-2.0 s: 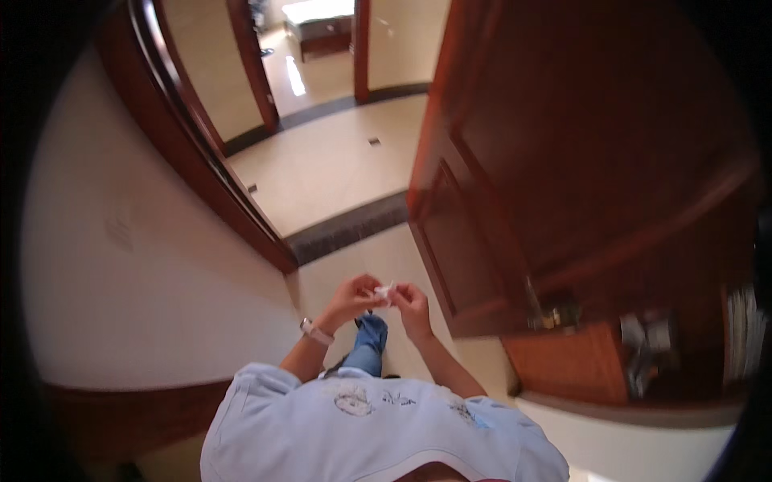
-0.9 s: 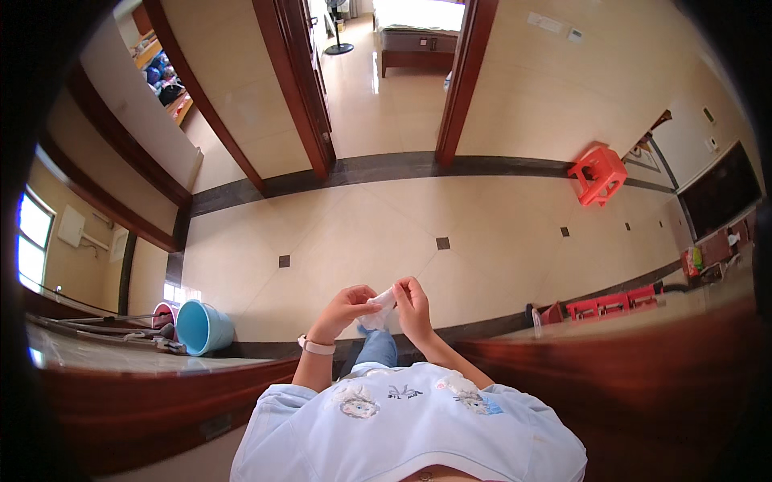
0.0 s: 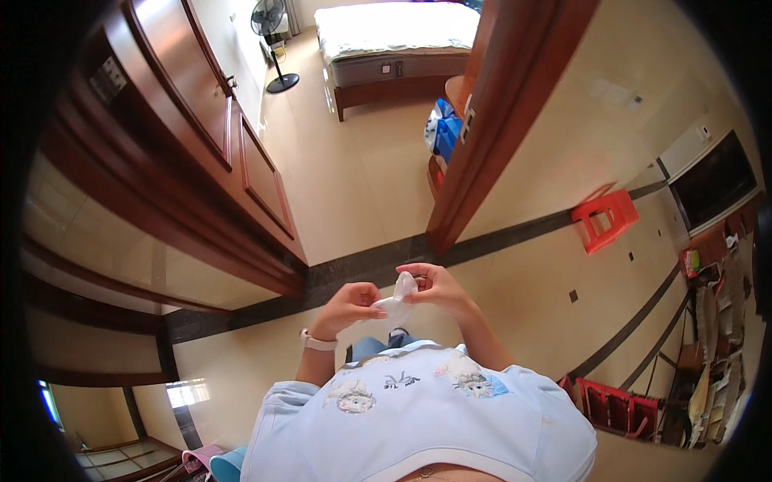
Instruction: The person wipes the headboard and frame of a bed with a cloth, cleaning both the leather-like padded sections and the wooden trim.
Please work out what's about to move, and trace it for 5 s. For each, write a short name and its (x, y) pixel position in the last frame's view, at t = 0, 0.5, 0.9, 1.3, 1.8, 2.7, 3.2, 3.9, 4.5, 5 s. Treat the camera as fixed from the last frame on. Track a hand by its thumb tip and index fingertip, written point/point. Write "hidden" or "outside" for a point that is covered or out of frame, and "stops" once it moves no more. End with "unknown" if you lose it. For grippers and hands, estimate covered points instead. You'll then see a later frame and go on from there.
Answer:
white cleaning cloth: (398, 298) (353, 142) (373, 81) (381, 46) (397, 22) (489, 20) (520, 14) (535, 11) (554, 10) (552, 9)
left hand: (383, 313)/(380, 306) (359, 149)/(361, 138) (358, 85)/(366, 84) (370, 41)/(376, 44) (383, 20)/(397, 23) (484, 19)/(493, 22) (519, 12)/(527, 16) (540, 17)/(538, 12) (557, 14)/(558, 10) (556, 13)/(558, 10)
right hand: (405, 298)/(399, 273) (357, 131)/(357, 135) (380, 76)/(381, 76) (400, 43)/(397, 46) (414, 24)/(415, 23) (503, 19)/(509, 21) (539, 44)/(541, 47) (565, 50)/(566, 51) (572, 57)/(573, 58) (571, 61)/(571, 61)

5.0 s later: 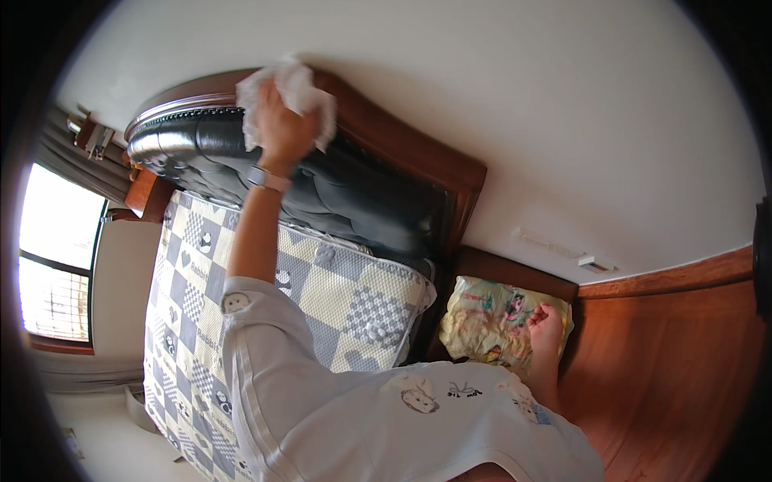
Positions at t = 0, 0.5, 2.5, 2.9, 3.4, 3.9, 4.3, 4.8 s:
white cleaning cloth: (286, 104) (343, 131) (448, 247) (416, 204) (422, 199) (250, 130) (267, 133) (238, 123)
left hand: (316, 100)/(308, 72) (379, 149)/(364, 98) (457, 250)/(453, 241) (452, 216)/(435, 192) (456, 219)/(432, 195) (270, 106)/(256, 104) (300, 108)/(268, 106) (249, 102)/(225, 102)
right hand: (544, 305)/(542, 305) (522, 303)/(522, 303) (515, 410)/(514, 414) (536, 392)/(535, 394) (533, 370)/(533, 370) (551, 345)/(551, 340) (539, 342)/(538, 342) (512, 284)/(513, 275)

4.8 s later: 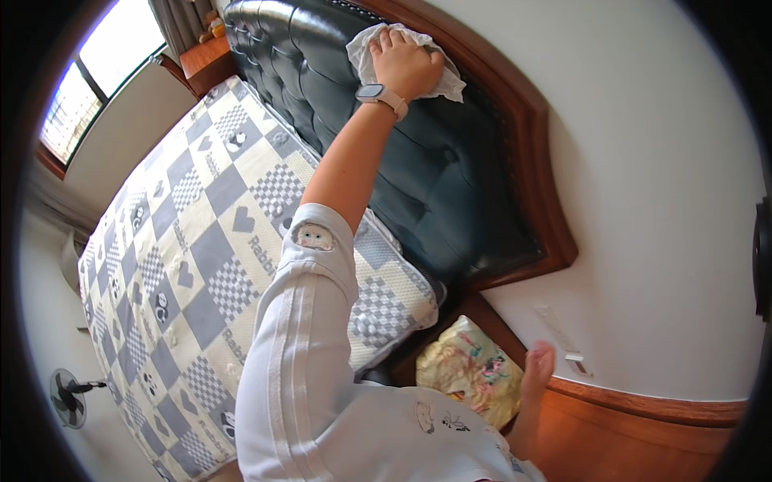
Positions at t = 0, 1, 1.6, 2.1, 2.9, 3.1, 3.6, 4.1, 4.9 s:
white cleaning cloth: (404, 60) (425, 90) (391, 21) (388, 7) outside outside (406, 21) (275, 119) (455, 162)
left hand: (435, 54)/(406, 32) (466, 103)/(454, 65) (396, 12)/(394, 4) outside outside outside (413, 3)/outside (279, 112)/(280, 86) (480, 173)/(451, 133)
right hand: (534, 349)/(538, 343) (517, 98)/(524, 75) (520, 103)/(531, 90) (521, 101)/(528, 91) (524, 106)/(527, 101) (524, 109)/(529, 104) (524, 102)/(531, 100) (517, 114)/(520, 94) (521, 128)/(525, 99)

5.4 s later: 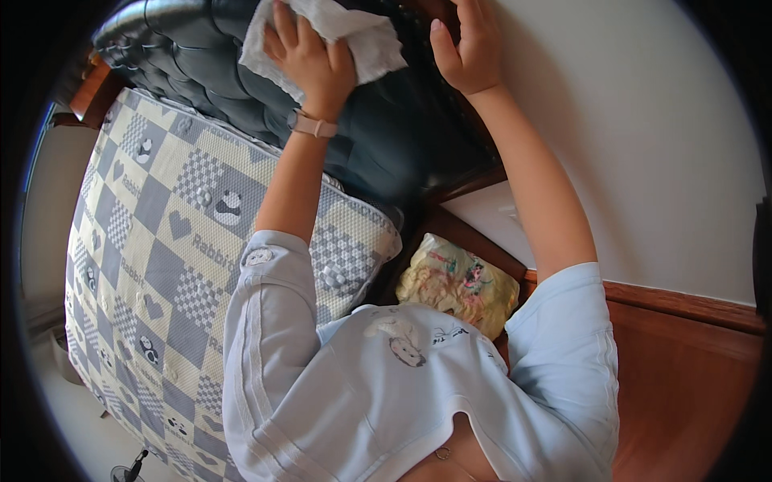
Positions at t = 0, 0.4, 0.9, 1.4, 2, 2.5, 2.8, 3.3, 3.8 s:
white cleaning cloth: (321, 43) (415, 152) (402, 157) (397, 190) (390, 160) (358, 179) (346, 182) (388, 151) (337, 144)
left hand: (342, 35)/(312, 8) (448, 167)/(423, 140) (440, 153)/(392, 134) (393, 181)/(380, 188) (424, 152)/(369, 143) (360, 166)/(359, 163) (339, 173)/(342, 170) (412, 149)/(414, 140) (343, 125)/(349, 119)
right hand: (437, 16)/outside (444, 17)/outside (448, 5)/outside (457, 5)/outside (464, 8)/outside (485, 18)/outside (494, 21)/outside (472, 20)/outside (458, 28)/outside

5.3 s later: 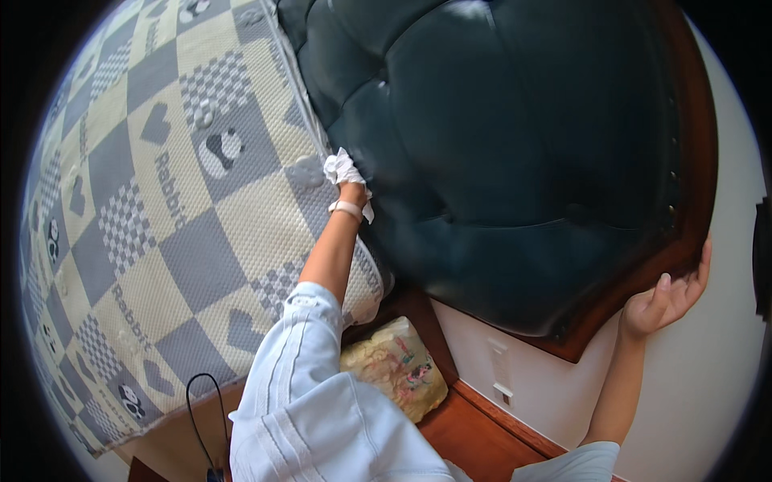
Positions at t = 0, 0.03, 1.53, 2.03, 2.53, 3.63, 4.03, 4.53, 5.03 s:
white cleaning cloth: (345, 175) (348, 171) (349, 147) (471, 26) outside outside hidden hidden hidden
left hand: (342, 146)/(349, 152) (347, 140)/(352, 146) (330, 123)/(330, 131) (545, 66)/(514, 0) outside unknown
right hand: (669, 279)/(708, 241) (669, 280)/(708, 242) (671, 275)/(710, 243) (667, 278)/(708, 247) (663, 279)/(704, 244) (662, 187)/(697, 189) (665, 195)/(696, 192) (661, 66)/(681, 37) unknown

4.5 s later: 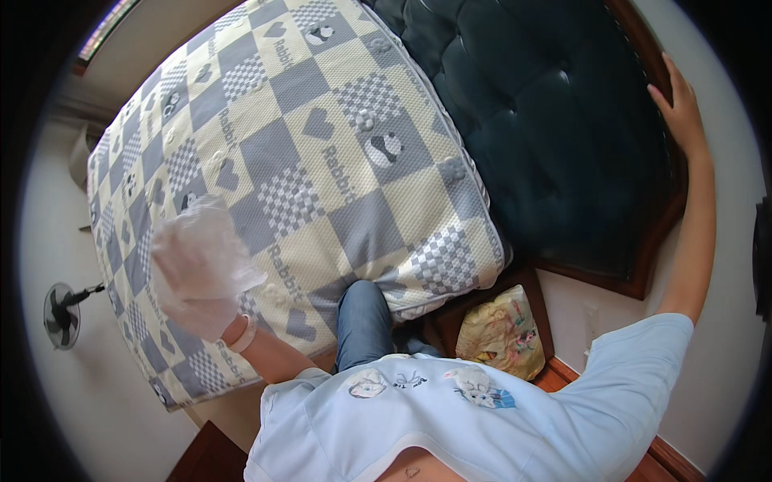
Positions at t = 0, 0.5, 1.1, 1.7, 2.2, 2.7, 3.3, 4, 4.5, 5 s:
white cleaning cloth: (203, 259) (156, 200) (153, 138) (183, 118) (146, 118) (325, 20) (430, 133) (482, 124) outside outside
left hand: (165, 297)/(158, 251) (128, 194)/(134, 177) (107, 145)/(142, 105) (146, 112)/(182, 77) (102, 114)/(155, 65) (268, 8)/outside (433, 124)/(425, 123) (497, 119)/(491, 123) outside (605, 43)/(583, 22)
right hand: (653, 82)/(662, 55) (655, 68)/(661, 42) (651, 70)/(658, 45) (647, 69)/(655, 42) (637, 61)/(652, 38) unknown

